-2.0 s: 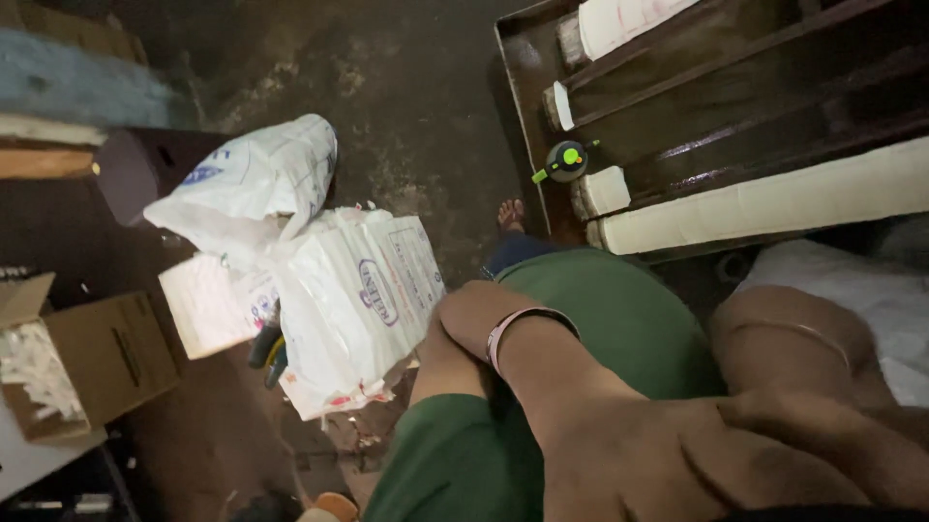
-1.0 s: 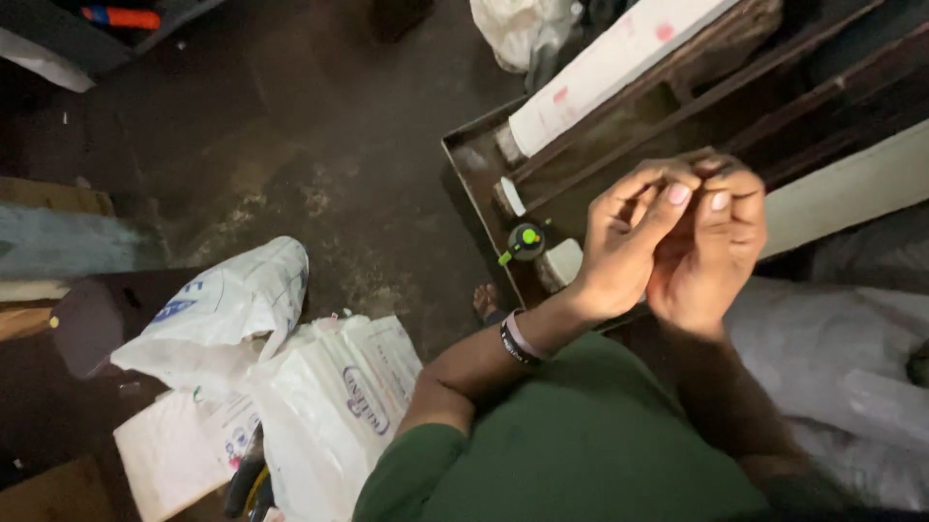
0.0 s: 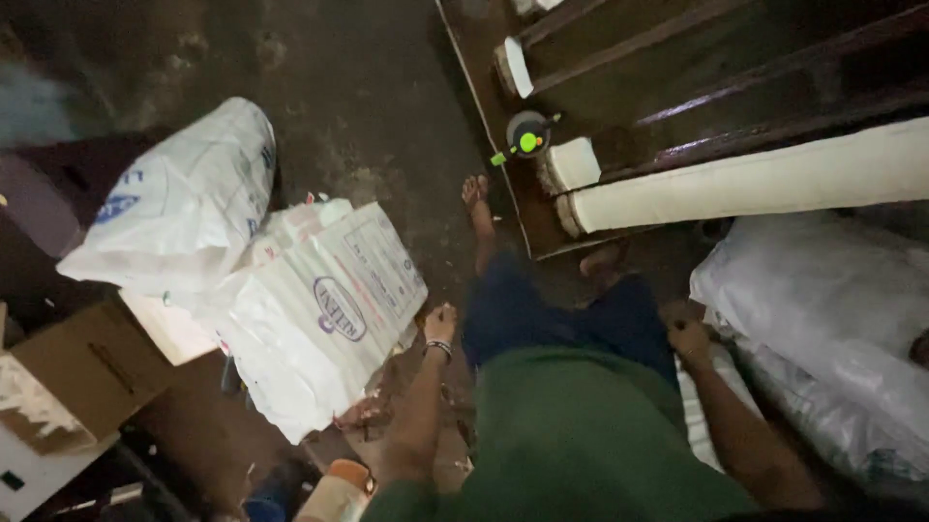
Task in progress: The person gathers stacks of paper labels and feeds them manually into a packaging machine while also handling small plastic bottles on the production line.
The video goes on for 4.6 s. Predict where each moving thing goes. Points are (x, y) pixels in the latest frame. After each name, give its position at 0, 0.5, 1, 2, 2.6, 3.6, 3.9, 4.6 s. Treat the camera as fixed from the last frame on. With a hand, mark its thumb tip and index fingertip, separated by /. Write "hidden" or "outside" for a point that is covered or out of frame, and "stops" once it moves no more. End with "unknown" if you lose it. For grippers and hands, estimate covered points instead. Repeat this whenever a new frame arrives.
thick stack of printed paper labels: (575, 164) (575, 164) (600, 152) (555, 193) (506, 371) outside outside outside
left hand: (450, 302)/(451, 307) (508, 287)/(489, 282) (495, 282)/(479, 281) (505, 289)/(496, 290) (482, 334)/(518, 320) outside outside outside
right hand: (668, 319)/(672, 326) (607, 164)/(603, 139) (575, 173)/(596, 154) (564, 196)/(575, 169) (508, 355)/(488, 311) outside outside outside

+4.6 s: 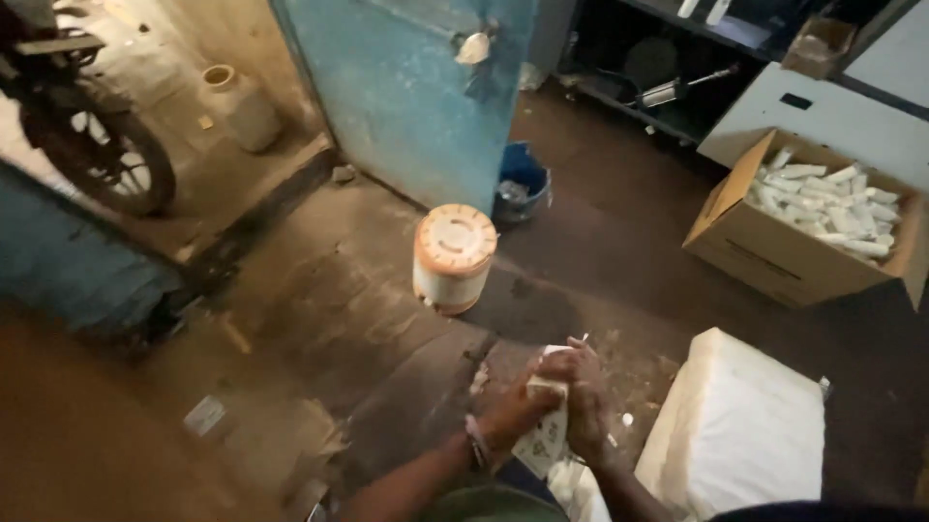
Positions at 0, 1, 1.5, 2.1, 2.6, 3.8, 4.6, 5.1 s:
thick stack of printed paper labels: (546, 413) (701, 53) outside outside outside outside stops
left hand: (558, 394)/(552, 358) (721, 28)/(702, 33) outside outside (582, 10)/(576, 29) outside outside outside
right hand: (578, 376)/(547, 359) (704, 74)/(680, 74) outside outside outside outside outside outside

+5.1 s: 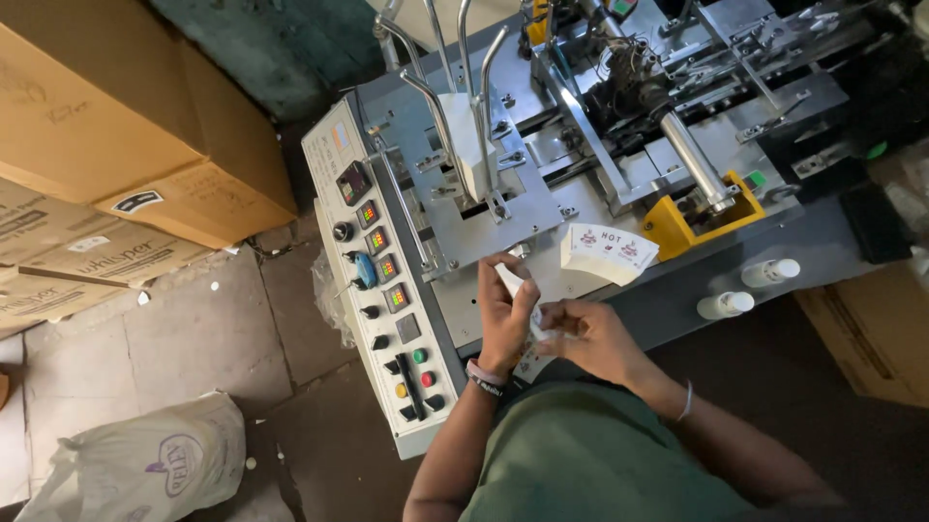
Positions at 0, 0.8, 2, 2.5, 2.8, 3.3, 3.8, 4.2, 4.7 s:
smaller bundle of printed paper labels: (521, 297) (502, 288) (515, 293) (527, 290) (543, 294) (525, 286) (508, 307) (521, 290) (525, 297)
left hand: (534, 280)/(520, 260) (485, 280)/(485, 275) (558, 337)/(545, 315) (546, 284)/(526, 248) (557, 289)/(546, 269) (525, 273)/(517, 272) (510, 291)/(512, 289) (551, 311)/(521, 251) (533, 329)/(534, 281)
right hand: (541, 342)/(540, 322) (539, 318)/(534, 298) (619, 271)/(621, 247) (550, 339)/(556, 322) (557, 340)/(556, 326) (545, 315)/(546, 299) (536, 341)/(529, 307) (544, 313)/(535, 297) (622, 269)/(624, 249)

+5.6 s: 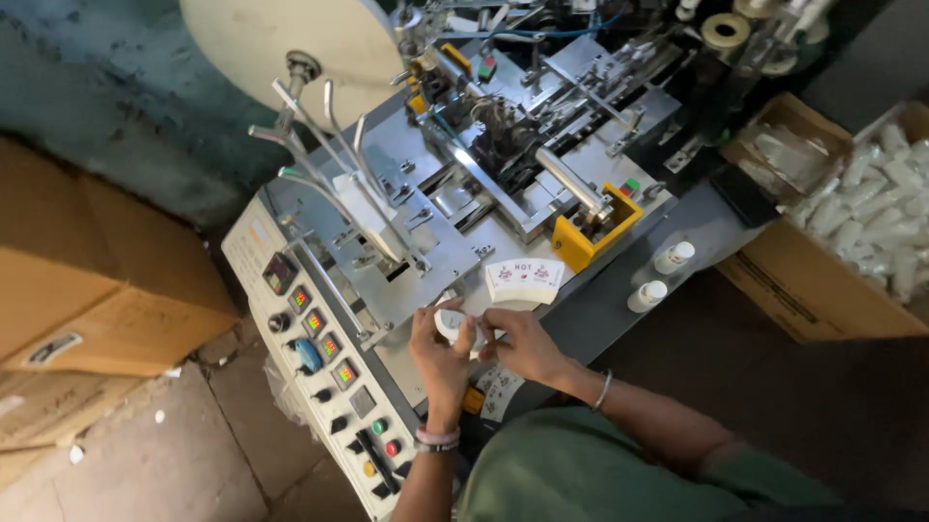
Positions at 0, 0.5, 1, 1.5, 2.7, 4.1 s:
smaller bundle of printed paper labels: (459, 329) (422, 350) (444, 351) (467, 343) (449, 341) (445, 341)
left hand: (473, 319)/(461, 304) (391, 335)/(377, 334) (436, 337)/(436, 339) (464, 372)/(449, 324) (446, 331)/(440, 321) (457, 341)/(446, 318)
right hand: (483, 353)/(493, 341) (471, 353)/(467, 338) (479, 371)/(477, 356) (530, 294)/(525, 276) (477, 363)/(468, 345) (479, 371)/(477, 354)

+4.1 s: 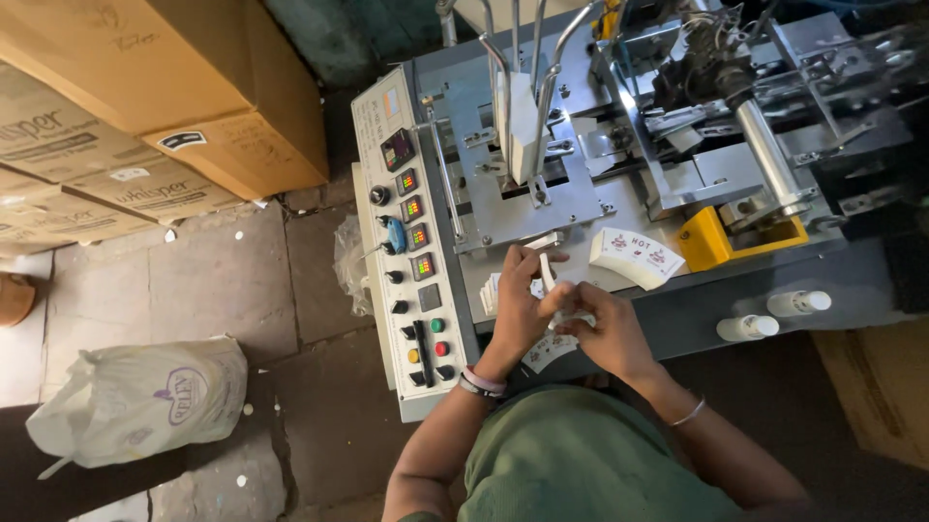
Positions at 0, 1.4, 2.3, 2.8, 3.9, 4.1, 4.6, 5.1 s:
smaller bundle of printed paper labels: (547, 280) (517, 296) (507, 222) (527, 274) (531, 279) (531, 276) (534, 292) outside
left hand: (571, 285)/(562, 259) (493, 288)/(481, 268) (560, 232)/(515, 184) (521, 286)/(497, 236) (502, 299)/(495, 258) (502, 299)/(498, 255) (486, 313)/(497, 275) (518, 312)/(517, 287)
right hand: (562, 322)/(568, 306) (538, 320)/(535, 307) (518, 266)/(514, 245) (543, 289)/(538, 261) (555, 294)/(571, 259) (555, 293)/(569, 258) (558, 305)/(565, 265) outside

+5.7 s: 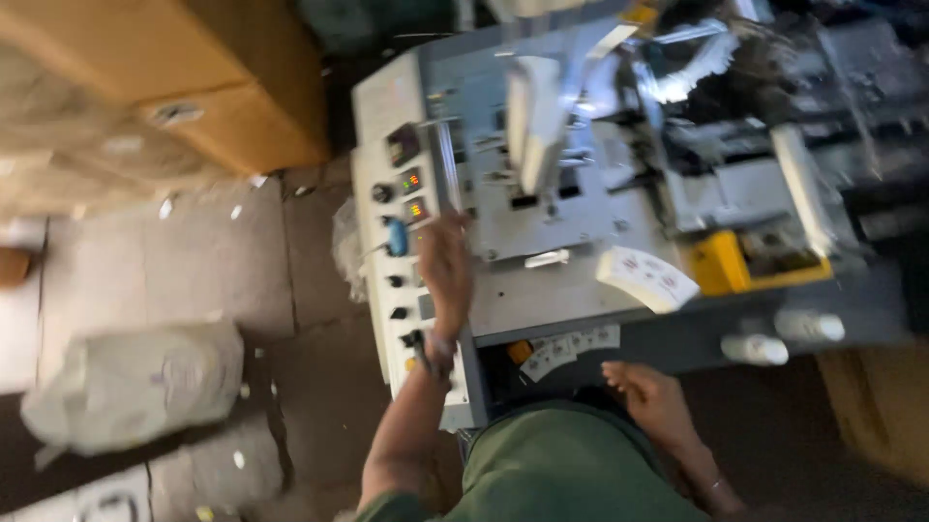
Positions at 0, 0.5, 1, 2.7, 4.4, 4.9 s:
small white bottle-like cup stack: (809, 326) (809, 326) (809, 326) (809, 326) (811, 325) (782, 319)
left hand: (455, 233)/(459, 221) (525, 245)/(536, 243) (633, 438)/(633, 436) outside (892, 337)/(874, 315) (866, 332)/(852, 311)
right hand: (623, 376)/(612, 363) (690, 443)/(691, 444) (718, 417)/(714, 408) unknown

